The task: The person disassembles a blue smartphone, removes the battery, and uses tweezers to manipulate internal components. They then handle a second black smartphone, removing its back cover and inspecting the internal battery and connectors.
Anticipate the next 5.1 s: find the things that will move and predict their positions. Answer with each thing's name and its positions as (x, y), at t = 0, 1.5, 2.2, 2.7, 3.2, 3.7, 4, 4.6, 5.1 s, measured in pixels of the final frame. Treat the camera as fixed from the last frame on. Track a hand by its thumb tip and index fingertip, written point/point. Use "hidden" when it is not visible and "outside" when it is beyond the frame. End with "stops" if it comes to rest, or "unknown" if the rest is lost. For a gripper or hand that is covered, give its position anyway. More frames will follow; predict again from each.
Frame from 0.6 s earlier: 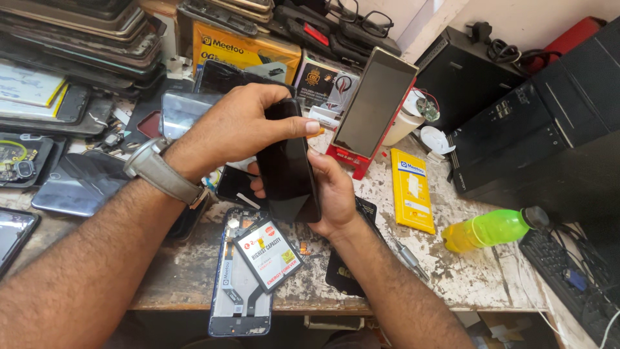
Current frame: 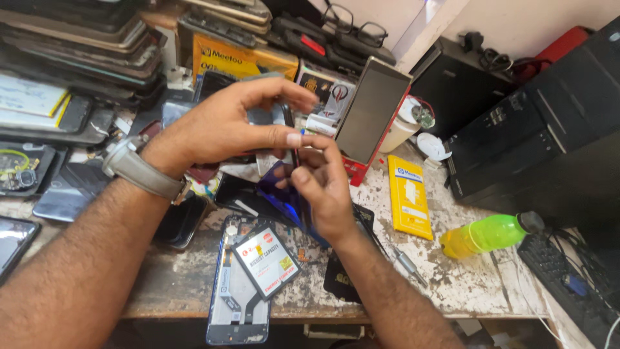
black smartphone: (289, 155) (291, 136) (292, 125) (260, 116) (277, 115) (290, 131) (292, 129) (291, 128) (299, 125)
left hand: (294, 139)/(307, 105) (273, 108)/(304, 113) (274, 95)/(305, 104) (235, 73)/(276, 85) (247, 73)/(294, 86) (268, 94)/(304, 106) (270, 94)/(305, 106) (274, 96)/(305, 103) (302, 118)/(308, 104)
right hand: (299, 171)/(300, 139) (302, 137)/(315, 117) (310, 123)/(325, 122) (279, 225)/(293, 203) (276, 214)/(284, 196) (313, 137)/(322, 110) (307, 127)/(311, 115) (314, 124)/(320, 111) (309, 160)/(319, 148)

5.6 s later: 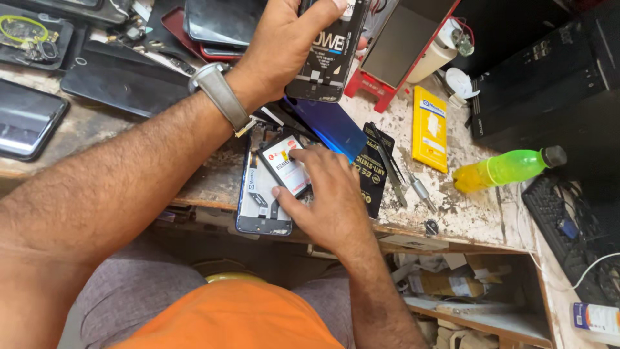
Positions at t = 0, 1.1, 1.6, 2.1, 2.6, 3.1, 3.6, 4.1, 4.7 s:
black smartphone: (327, 44) (286, 163) (280, 165) (277, 153) (260, 144) (254, 153) (254, 151) (255, 152) (255, 161)
white-labelled phone battery: (290, 165) (367, 180) (348, 181) (346, 148) (360, 139) (287, 187) (270, 196) (275, 197) (273, 201)
left hand: (341, 3)/(355, 10) (289, 153)/(313, 150) (280, 152)/(302, 148) (275, 138)/(296, 125) (254, 125)/(271, 94) (183, 137)/(263, 116) (200, 145)/(273, 120) (210, 151)/(272, 123) (226, 169)/(258, 104)
right hand: (278, 193)/(297, 153) (360, 217)/(366, 130) (381, 172)/(363, 159) (368, 168)/(363, 126) (381, 128)/(396, 110) (267, 208)/(317, 134) (243, 223)/(276, 137) (247, 228)/(276, 144) (265, 206)/(281, 148)

